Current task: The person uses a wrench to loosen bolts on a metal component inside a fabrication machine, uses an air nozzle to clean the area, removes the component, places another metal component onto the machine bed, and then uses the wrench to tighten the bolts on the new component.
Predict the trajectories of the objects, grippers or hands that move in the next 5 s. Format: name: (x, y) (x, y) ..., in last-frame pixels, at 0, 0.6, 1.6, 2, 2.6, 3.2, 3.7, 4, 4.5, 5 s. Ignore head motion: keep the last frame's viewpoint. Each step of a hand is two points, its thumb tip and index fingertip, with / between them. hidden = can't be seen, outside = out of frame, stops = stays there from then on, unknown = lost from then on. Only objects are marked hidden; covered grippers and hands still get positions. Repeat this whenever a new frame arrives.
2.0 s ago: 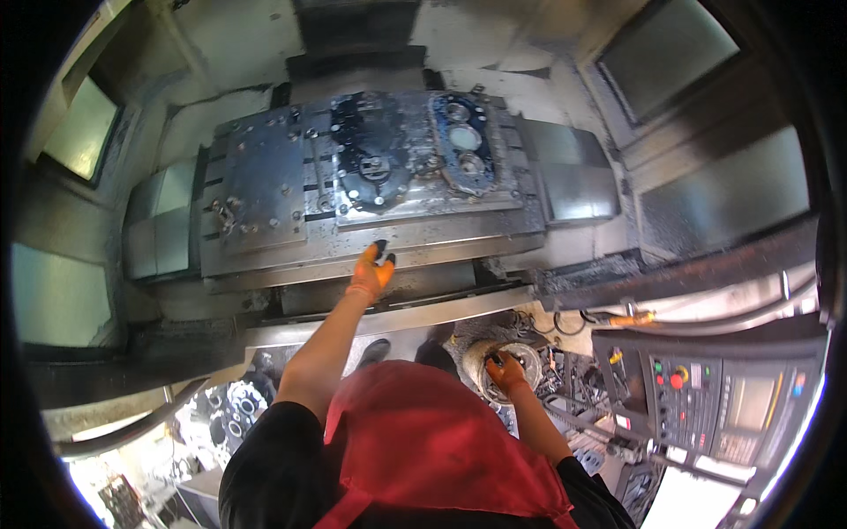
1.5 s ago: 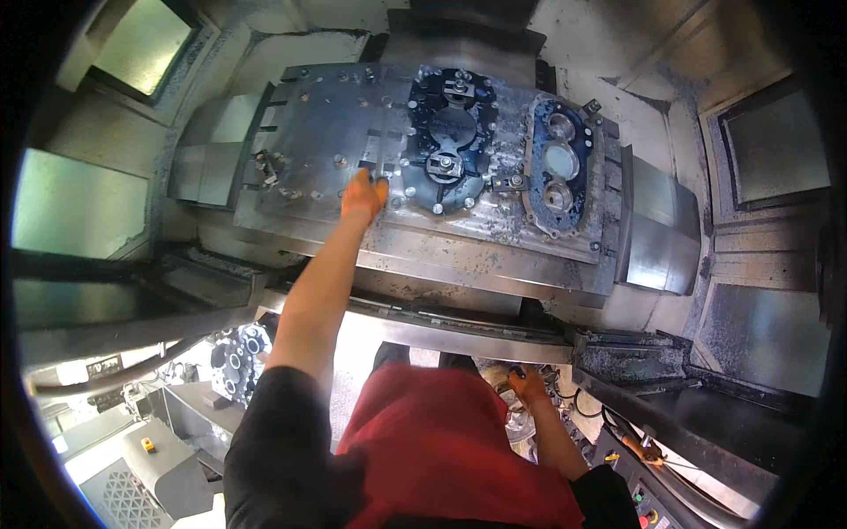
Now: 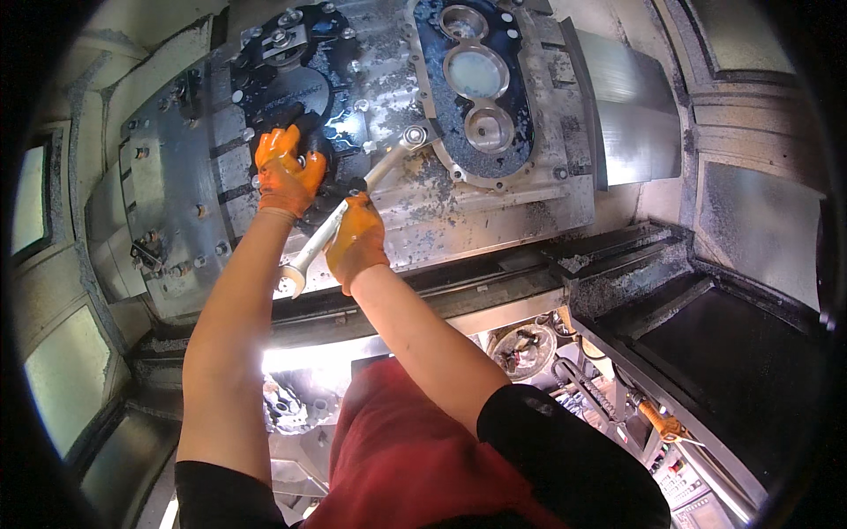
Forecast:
steel combination wrench: (351, 206) (356, 201) (362, 199) (367, 206) (364, 210) (396, 216) (496, 104) (500, 117) (538, 14) (556, 29)
left hand: (312, 150)/(311, 121) (306, 148)/(304, 126) (303, 142)/(307, 120) (319, 150)/(322, 127) (325, 287)/(330, 246) (367, 285)/(381, 258) (426, 146)/(409, 123) (312, 140)/(296, 117) (303, 158)/(286, 137) (296, 168)/(278, 146)
right hand: (356, 196)/(348, 193) (302, 228)/(305, 253) (294, 237)/(302, 262) (333, 230)/(340, 267) (334, 233)/(303, 272) (378, 245)/(348, 285) (491, 118)/(490, 98) (487, 112)/(503, 107) (549, 15)/(552, 29) (582, 56)/(590, 62)

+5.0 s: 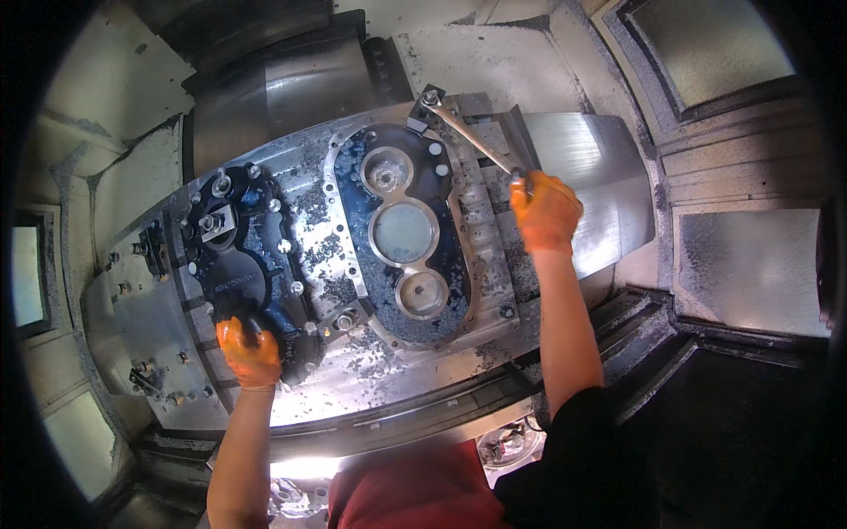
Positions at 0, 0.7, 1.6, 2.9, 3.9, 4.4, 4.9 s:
steel combination wrench: (492, 153) (511, 157) (409, 66) (520, 234) (427, 281) stops
left hand: (256, 332)/(235, 316) (247, 349)/(227, 333) (255, 356)/(239, 337) (262, 320)/(254, 310) (268, 321)/(258, 309) stops
right hand: (524, 179)/(534, 181) (604, 180)/(599, 177) (392, 57)/(383, 50) (503, 184)/(521, 181) (364, 329)/(361, 302) (362, 327)/(361, 306) (364, 323)/(364, 299)

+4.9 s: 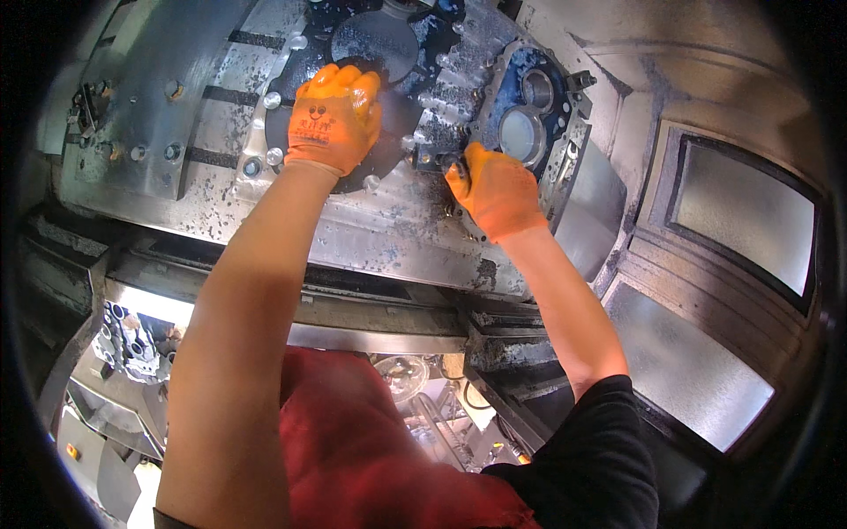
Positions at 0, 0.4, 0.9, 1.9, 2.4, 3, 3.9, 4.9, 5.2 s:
right hand: (462, 174)/(473, 156) (455, 177)/(474, 151) (449, 183)/(467, 158) (448, 170)/(466, 158) (457, 169)/(461, 152) (456, 170)/(470, 149) (450, 167)/(460, 154) (515, 136)/(537, 103) (593, 71)/(602, 87)

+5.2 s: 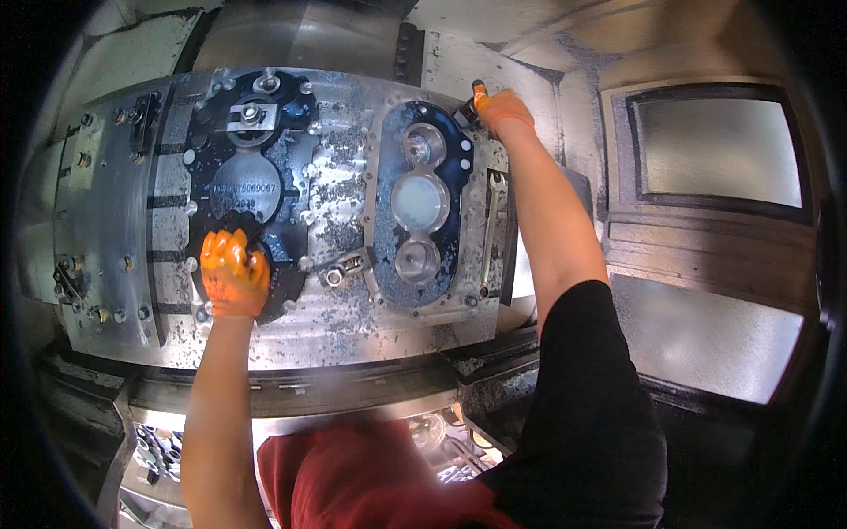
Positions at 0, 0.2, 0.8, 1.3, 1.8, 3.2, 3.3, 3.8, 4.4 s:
left hand: (249, 252)/(241, 233) (239, 262)/(227, 240) stops
right hand: (475, 91)/(496, 100) (459, 102)/(468, 97) (470, 105)/(477, 100) (469, 102)/(476, 97) (469, 106)/(477, 95) (477, 97)/(484, 93) (477, 96)/(485, 94) (479, 101)/(491, 105) (467, 106)/(471, 101)

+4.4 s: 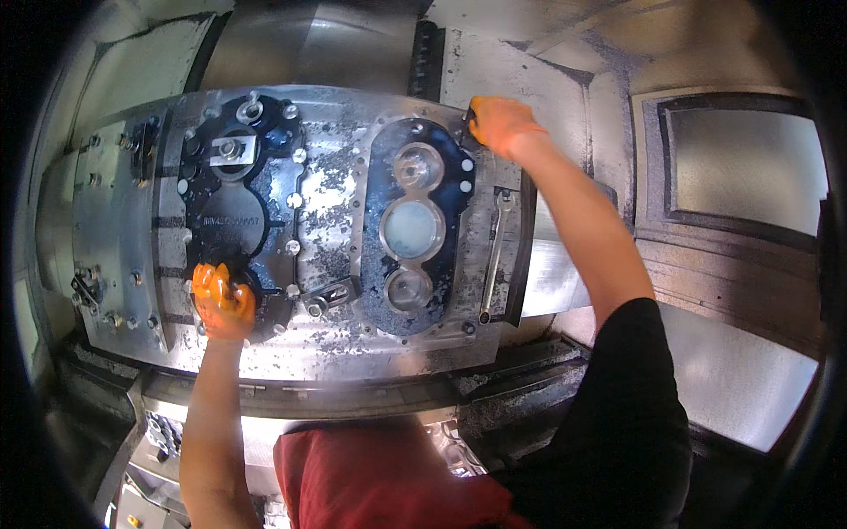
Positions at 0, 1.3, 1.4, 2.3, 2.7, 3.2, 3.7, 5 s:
slotted steel clamp with bolt: (331, 296) (331, 296) (331, 296) (331, 296) (331, 296) (331, 296) (331, 296) outside
slotted steel clamp with bolt: (474, 122) (466, 113) (466, 111) (460, 113) (462, 114) (488, 120) (432, 391) outside
left hand: (233, 284)/(219, 267) (235, 286)/(227, 268) (236, 287)/(229, 268) (237, 283)/(227, 266) (236, 285)/(227, 266) (240, 280)/(232, 266) (292, 307)/(272, 271) (232, 514)/(229, 501)
right hand: (477, 120)/(484, 113) (470, 121)/(477, 109) (468, 112)/(488, 107) (475, 128)/(474, 105) (468, 118)/(480, 98) (492, 123)/(500, 101) (435, 337)/(434, 315) (277, 477)/(270, 459)

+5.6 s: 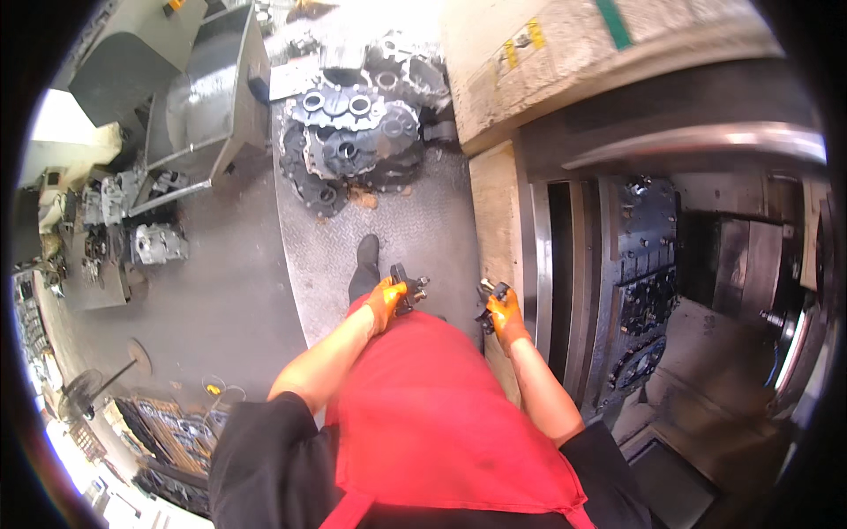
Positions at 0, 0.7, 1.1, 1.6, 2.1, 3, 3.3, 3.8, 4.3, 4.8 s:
slotted steel clamp with bolt: (409, 287) (399, 204) (416, 196) (416, 196) (416, 196) hidden hidden hidden hidden hidden
slotted steel clamp with bolt: (491, 299) (421, 203) (414, 203) (414, 203) (414, 203) hidden hidden hidden hidden hidden
left hand: (412, 286)/(413, 282) (397, 215)/(389, 217) (368, 256)/(364, 256) (372, 189)/(372, 186) (407, 214)/(407, 208) (626, 304)/(625, 302) (651, 329)/(645, 324) (646, 341)/(643, 326) (644, 336)/(642, 324) (658, 330)/(656, 320)
right hand: (488, 295)/(494, 284) (419, 213)/(426, 216) (425, 252)/(432, 254) (495, 296)/(497, 305) (500, 407)/(492, 413) (557, 416)/(550, 416) (598, 396)/(589, 401) (612, 383)/(605, 384) (605, 377)/(604, 378) (605, 383)/(599, 381)

